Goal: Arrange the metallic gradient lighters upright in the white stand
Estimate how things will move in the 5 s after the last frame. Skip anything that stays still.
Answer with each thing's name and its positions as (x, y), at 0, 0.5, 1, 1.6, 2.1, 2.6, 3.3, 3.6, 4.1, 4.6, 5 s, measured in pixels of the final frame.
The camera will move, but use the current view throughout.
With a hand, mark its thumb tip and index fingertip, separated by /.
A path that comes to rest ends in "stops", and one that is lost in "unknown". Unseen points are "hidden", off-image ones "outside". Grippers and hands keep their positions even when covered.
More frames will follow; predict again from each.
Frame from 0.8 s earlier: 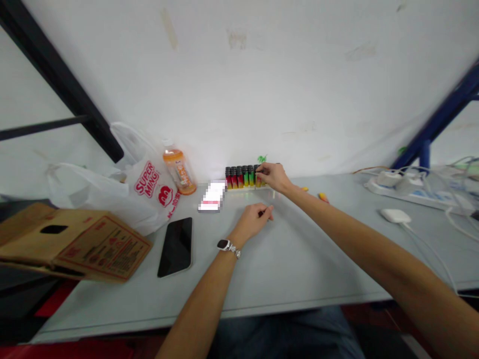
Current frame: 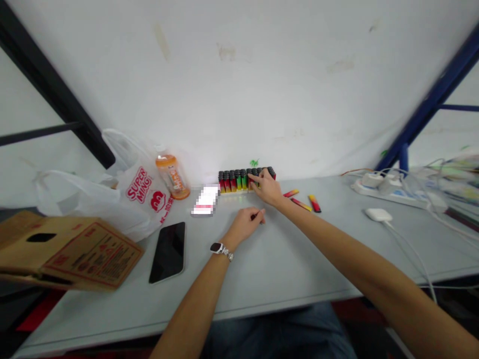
red-yellow gradient lighter: (314, 203) hidden hidden hidden (271, 207) (276, 203) (276, 202) (277, 203) (273, 197) (261, 187) (254, 182)
red-yellow gradient lighter: (302, 204) hidden hidden hidden (255, 212) stops
red-yellow gradient lighter: (291, 193) (295, 193) (296, 192) (251, 196) stops
left hand: (265, 211)/(264, 225) (293, 212)/(295, 199) (299, 206)/(299, 195) (255, 209)/(256, 198) (255, 206)/(259, 199) (258, 204)/(260, 199) (258, 204)/(260, 205) (256, 204)/(258, 205) (258, 215)/(258, 212) (256, 219)/(258, 215) (255, 219)/(257, 215)
right hand: (252, 183)/(249, 174) (294, 195)/(296, 185) (297, 200)/(296, 193) (257, 202)/(255, 195) (261, 207)/(267, 209) (273, 190)/(270, 191) (265, 198)/(268, 209) (265, 197)/(270, 209) (264, 198)/(263, 199) (260, 186)/(260, 183) (255, 181)/(254, 179)

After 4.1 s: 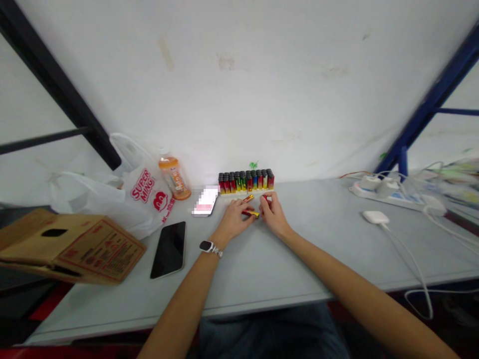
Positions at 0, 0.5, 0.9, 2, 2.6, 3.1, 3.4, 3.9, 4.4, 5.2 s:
red-yellow gradient lighter: (268, 198) (257, 189) (252, 183) stops
red-yellow gradient lighter: (251, 212) (251, 212) (251, 212) (251, 212) (247, 207) (244, 208) (244, 208) (244, 208) (244, 212) (263, 182)
left hand: (254, 215)/(255, 212) (253, 219)/(255, 216) (252, 219)/(254, 216) (255, 215)/(256, 208) (244, 195)/(245, 196) (250, 203)/(249, 214) (252, 201)/(249, 214) (251, 204)/(250, 213) (236, 197)/(246, 218) (245, 205)/(247, 200)
right hand: (261, 199)/(260, 200) (258, 188)/(258, 184) (253, 183)/(252, 181) (255, 212)/(256, 217) (256, 205)/(258, 217) (259, 202)/(258, 217) (259, 202)/(258, 217) (259, 203)/(258, 218) (251, 218)/(244, 210) (263, 178)/(260, 176)

